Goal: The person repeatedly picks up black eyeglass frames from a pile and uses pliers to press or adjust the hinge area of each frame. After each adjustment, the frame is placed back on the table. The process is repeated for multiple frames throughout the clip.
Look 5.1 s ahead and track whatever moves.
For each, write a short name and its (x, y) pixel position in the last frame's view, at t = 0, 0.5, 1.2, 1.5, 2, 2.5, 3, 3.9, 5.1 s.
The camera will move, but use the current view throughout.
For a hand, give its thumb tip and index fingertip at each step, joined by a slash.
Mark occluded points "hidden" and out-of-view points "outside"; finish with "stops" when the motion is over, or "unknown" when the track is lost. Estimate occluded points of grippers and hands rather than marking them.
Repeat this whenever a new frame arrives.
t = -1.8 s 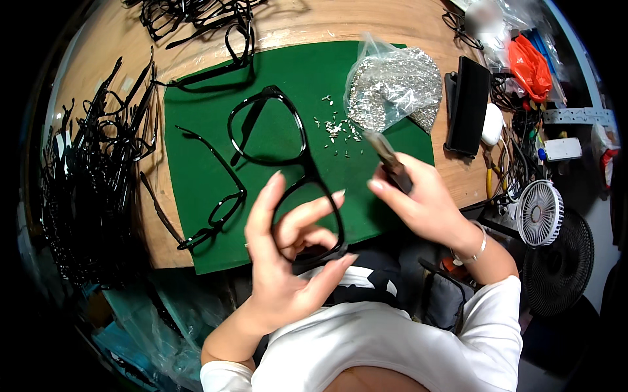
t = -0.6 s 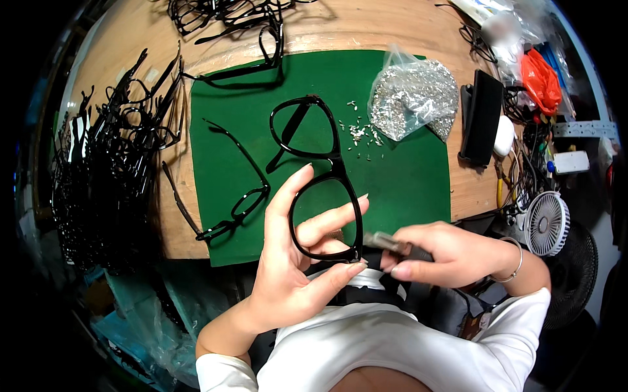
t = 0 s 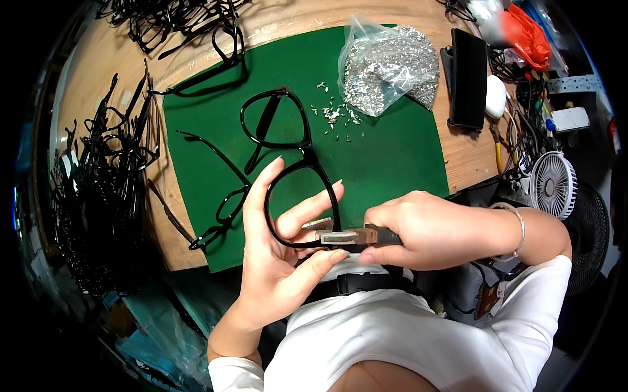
metal pliers with dark handles: (363, 236) (361, 139) (379, 184) (370, 146) (342, 168) (350, 152) (350, 186) (365, 167) (336, 167)
black eyeglass frame: (308, 155) (296, 212) (333, 240) (324, 204) (313, 228) (332, 239) (343, 236) (319, 243) (280, 269)
left hand: (340, 247)/(275, 162) (326, 285)/(281, 221) (350, 255)/(333, 214) (353, 210)/(319, 172) (318, 233)/(284, 186) (335, 254)/(315, 209) (339, 253)/(319, 208) (327, 257)/(298, 213) (343, 274)/(319, 219)
right hand: (363, 264)/(385, 242) (369, 158)/(374, 148) (352, 207)/(357, 206) (338, 165)/(342, 163) (370, 163)/(353, 144) (365, 167)/(357, 150) (378, 192)/(361, 172) (353, 191)/(362, 182) (314, 214)/(323, 211)

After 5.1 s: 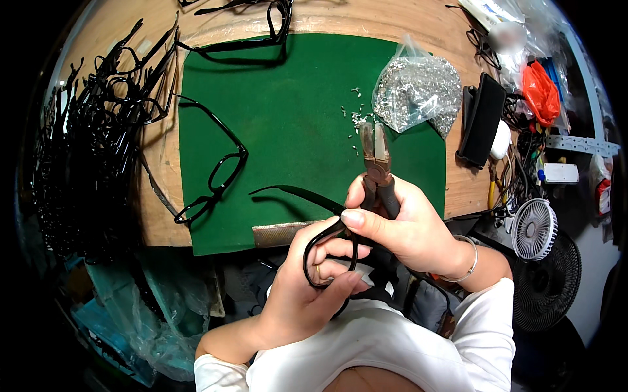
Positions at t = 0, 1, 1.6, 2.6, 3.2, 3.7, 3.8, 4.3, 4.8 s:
metal pliers with dark handles: (378, 170) (363, 238) (364, 173) (410, 159) (385, 161) (385, 173) (372, 187) (389, 174) (361, 160)
black eyeglass frame: (353, 260) (339, 284) (305, 276) (260, 169) (219, 194) stops
black eyeglass frame: hidden hidden hidden hidden hidden outside outside (239, 212) (313, 183)
left hand: (354, 276)/(339, 218) (333, 289)/(334, 241) (303, 290)/(287, 237) (279, 191)/(265, 157) (301, 27)/outside outside (174, 7)/outside (158, 226)/(154, 175) (336, 261)/(253, 178)
right hand: (350, 211)/(351, 210) (361, 255)/(384, 241) (354, 186)/(344, 202) (391, 173)/(390, 171) (372, 180)/(376, 174) (376, 193)/(380, 182) (373, 198)/(374, 178) (398, 192)/(399, 163) (372, 179)/(380, 167)

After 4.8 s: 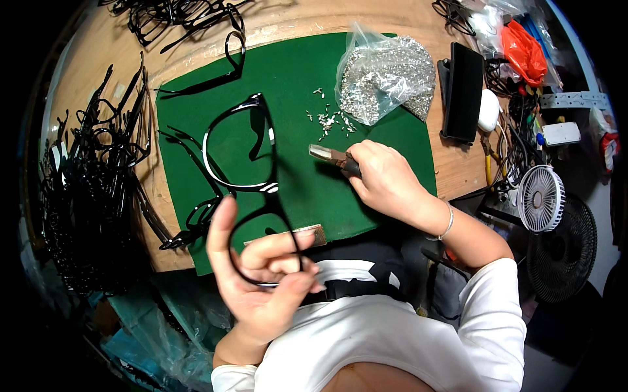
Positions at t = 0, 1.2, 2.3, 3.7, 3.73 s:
metal pliers with dark handles: (339, 159) (378, 187) (354, 198) (352, 165) (351, 166)
black eyeglass frame: (272, 198) (319, 151) (309, 158) (342, 252) (341, 253)
left hand: (303, 271)/(220, 202) (360, 251)/(281, 159) (344, 255)/(281, 167) (345, 259)/(321, 210) (344, 263)/(321, 211)
right hand: (354, 176)/(359, 162) (363, 240)/(351, 227) (352, 215)/(357, 165) (328, 199)/(329, 206) (327, 201)/(329, 209)

